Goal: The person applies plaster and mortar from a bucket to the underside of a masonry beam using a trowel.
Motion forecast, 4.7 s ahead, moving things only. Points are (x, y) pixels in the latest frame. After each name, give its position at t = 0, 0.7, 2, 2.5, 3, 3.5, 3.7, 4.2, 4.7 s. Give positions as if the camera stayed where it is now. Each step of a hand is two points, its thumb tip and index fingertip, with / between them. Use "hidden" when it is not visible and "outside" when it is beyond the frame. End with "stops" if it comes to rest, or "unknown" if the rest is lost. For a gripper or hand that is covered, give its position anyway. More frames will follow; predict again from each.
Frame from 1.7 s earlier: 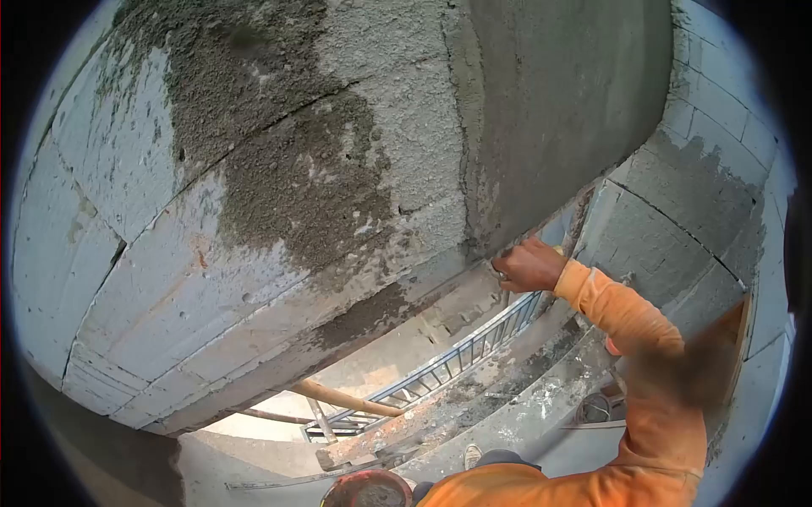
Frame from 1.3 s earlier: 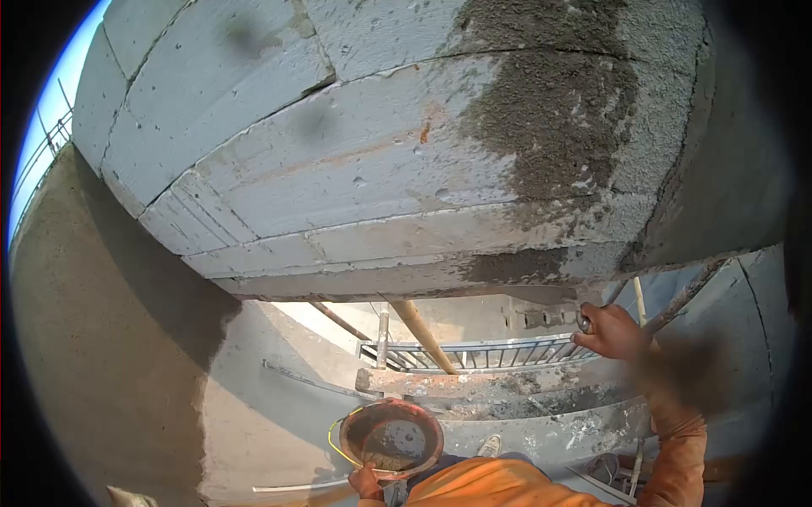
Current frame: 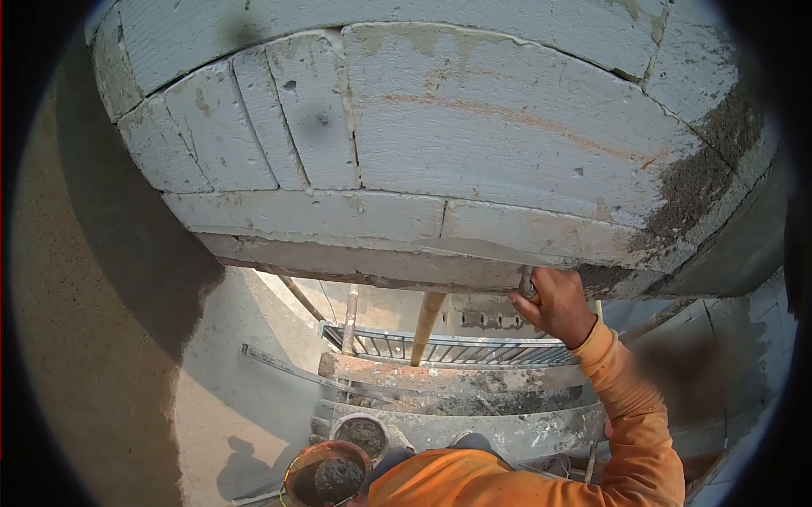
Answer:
pointed steel trowel: (505, 257) (470, 272) (555, 248) (559, 274) (571, 280) (523, 262) (463, 214) (362, 218) (317, 266)
orange mortar bucket with yellow handle: (329, 478) (319, 467) (325, 459) (335, 458) (342, 462) (334, 472) (332, 471) (321, 470) (317, 465)
left hand: outside (334, 496)/(327, 493) (331, 476)/(324, 477) (326, 468)/(317, 470) (332, 467)/(324, 471) (332, 503)/outside (334, 506)/outside (336, 503)/outside (339, 490)/(347, 502)
right hand: (511, 296)/(530, 281) (480, 304)/(499, 292) (557, 296)/(575, 289) (569, 302)/(583, 291) (582, 319)/(595, 307) (542, 318)/(550, 305) (485, 302)/(494, 276) (381, 281)/(393, 263) (354, 305)/(358, 288)

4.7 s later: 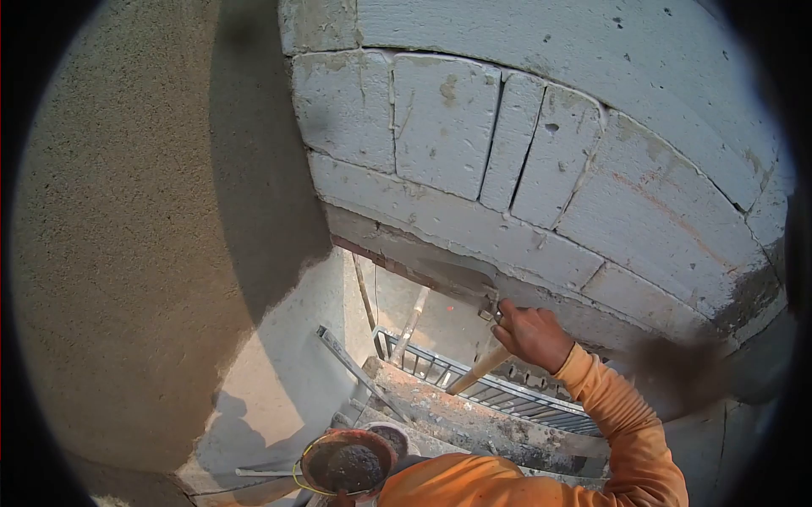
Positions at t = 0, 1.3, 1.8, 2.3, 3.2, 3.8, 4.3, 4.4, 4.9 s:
pointed steel trowel: (476, 285) (354, 184) (366, 221) (359, 241) (402, 286) (500, 293) (465, 271) (480, 282) (459, 278)
orange mortar bucket with yellow handle: (346, 464) (340, 467) (338, 468) (338, 469) (343, 471) (389, 454) (407, 467) (403, 468) (396, 464)
left hand: (360, 494)/(361, 506) (337, 487)/(340, 493) (307, 477)/(311, 482) (270, 474)/(273, 478) (284, 498)/(287, 500) (331, 501)/(333, 500) (323, 506)/(323, 506) (324, 506)/(324, 506) (324, 498)/(324, 496)
right hand: (500, 329)/(510, 316) (362, 252)/(377, 231) (353, 260)/(366, 242) (352, 268)/(362, 256) (404, 329)/(413, 315) (500, 336)/(508, 318) (466, 314)/(475, 305) (482, 321)/(488, 309) (464, 315)/(470, 309)

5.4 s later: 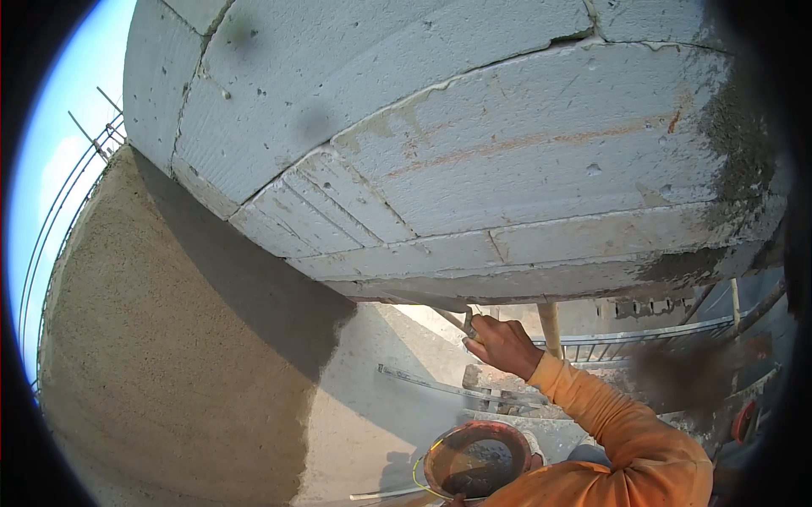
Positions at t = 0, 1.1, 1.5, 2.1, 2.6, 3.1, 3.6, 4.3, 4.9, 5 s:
pointed steel trowel: (452, 304) (521, 287) (545, 368) (549, 427) (523, 429) (516, 467) (526, 431) (525, 417) (522, 459) (522, 458)
orange mortar bucket with yellow handle: (477, 461) (488, 464) (501, 451) (544, 447) (529, 444) (511, 451) (520, 454) (531, 449) (520, 447) (520, 446)
left hand: (415, 491)/(416, 490) (450, 478)/(447, 477) (478, 479)/(477, 480) (516, 477)/(516, 478) (509, 484)/(503, 482) (501, 490)/(489, 477) (505, 489)/(494, 481) (513, 485)/(503, 475) stops
right hand: (469, 342)/(477, 325) (526, 331)/(536, 317) (565, 398)/(570, 382) (569, 437)/(571, 436) (544, 431)/(546, 429) (543, 460)/(543, 456) (547, 437)/(550, 436) (532, 430)/(532, 425) (541, 456)/(550, 460) (532, 456)/(541, 463)

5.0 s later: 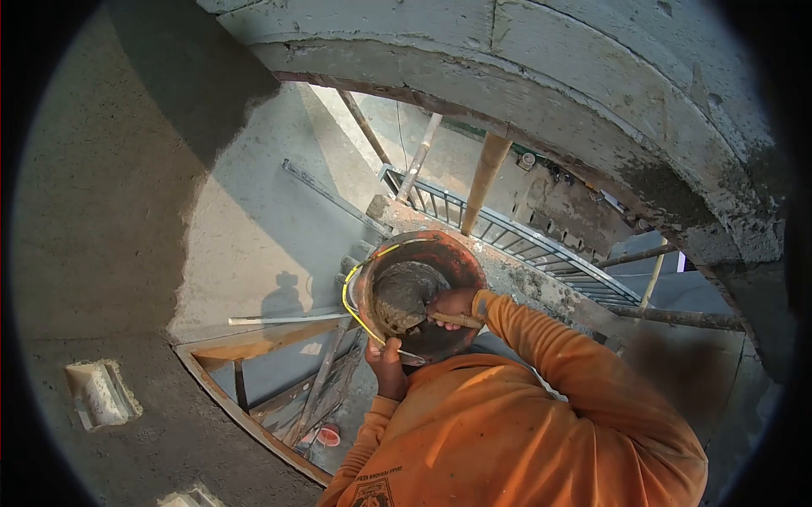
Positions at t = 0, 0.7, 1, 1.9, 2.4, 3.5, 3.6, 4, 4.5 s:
pointed steel trowel: (416, 312) (437, 310) (457, 275) (436, 283) (381, 264) (456, 257) (469, 260) (456, 264) outside
orange mortar bucket with yellow handle: (420, 295) (442, 299) (441, 305) (419, 281) (352, 253) (434, 241) (437, 245) (419, 258) (391, 259)
left hand: (397, 342)/(388, 320) (408, 336)/(399, 309) (408, 341)/(403, 320) (384, 297)/(380, 284) (326, 269)/(321, 261) (398, 245)/(389, 241) (398, 250)/(389, 247) (380, 267)/(376, 254) (360, 266)/(352, 257)
right hand: (428, 314)/(436, 325) (466, 318)/(467, 319) (477, 298)/(477, 298) (459, 291)/(461, 289) (443, 271)/(448, 261) (477, 281)/(485, 277) (490, 281)/(494, 278) (506, 277)/(507, 268) unknown

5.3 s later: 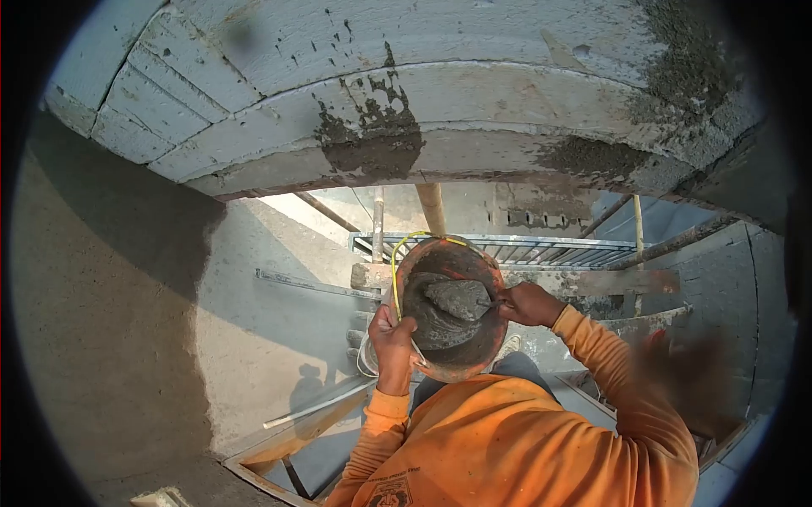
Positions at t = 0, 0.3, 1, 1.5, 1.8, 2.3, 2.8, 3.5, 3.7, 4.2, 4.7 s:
pointed steel trowel: (469, 300) (462, 314) (485, 148) (465, 299) (475, 296) (513, 246) (511, 271) (526, 302) (547, 335) (686, 74) (546, 279)
orange mortar bucket with yellow handle: (447, 308) (429, 321) (401, 330) (452, 309) (456, 315) (405, 334) (448, 323) (503, 318) (480, 321) (469, 330) (537, 304)
left hand: (412, 322)/(402, 323) (394, 341)/(385, 337) (376, 345)/(367, 339) (427, 320)/(414, 324) (416, 326)/(405, 325) (382, 345)/(371, 343) (416, 336)/(405, 336) (463, 325)/(454, 323) (449, 334)/(439, 333) (438, 338)/(428, 339) (511, 310)/(502, 315)
right hand: (502, 310)/(503, 303) (515, 310)/(514, 302) (591, 146)/(593, 152) (495, 309)/(498, 306) (512, 306)/(512, 297) (559, 237)/(558, 249) (544, 284)/(555, 275) (557, 314)/(557, 307) (598, 325)/(592, 325) unknown

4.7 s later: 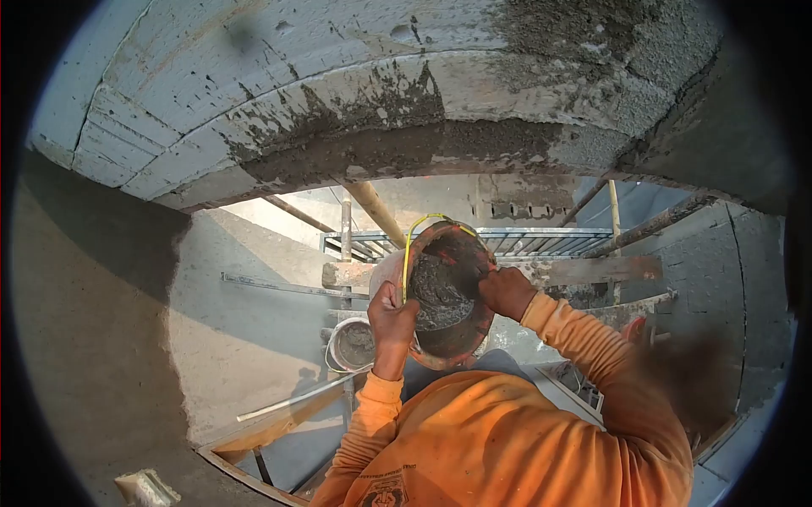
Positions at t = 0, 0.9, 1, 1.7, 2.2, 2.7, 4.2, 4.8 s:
pointed steel trowel: (467, 270) (541, 82) (538, 84) (466, 291) (546, 296) (704, 118) (367, 208) (529, 200)
orange mortar bucket with yellow handle: (439, 295) (413, 323) (413, 321) (439, 288) (465, 295) (487, 307) (327, 336) (422, 316)
left hand: (412, 301)/(399, 306) (385, 331)/(372, 334) (384, 324)/(370, 326) (414, 285)/(400, 287) (432, 306)/(418, 308) (452, 312)/(440, 316) (308, 355)/(297, 356) (388, 333)/(379, 331)
right hand: (488, 293)/(493, 291) (630, 82)/(623, 119) (660, 74)/(657, 111) (489, 310)/(494, 303) (590, 294)/(586, 291) (767, 144)/(758, 156) (398, 224)/(401, 223) (560, 222)/(557, 215)

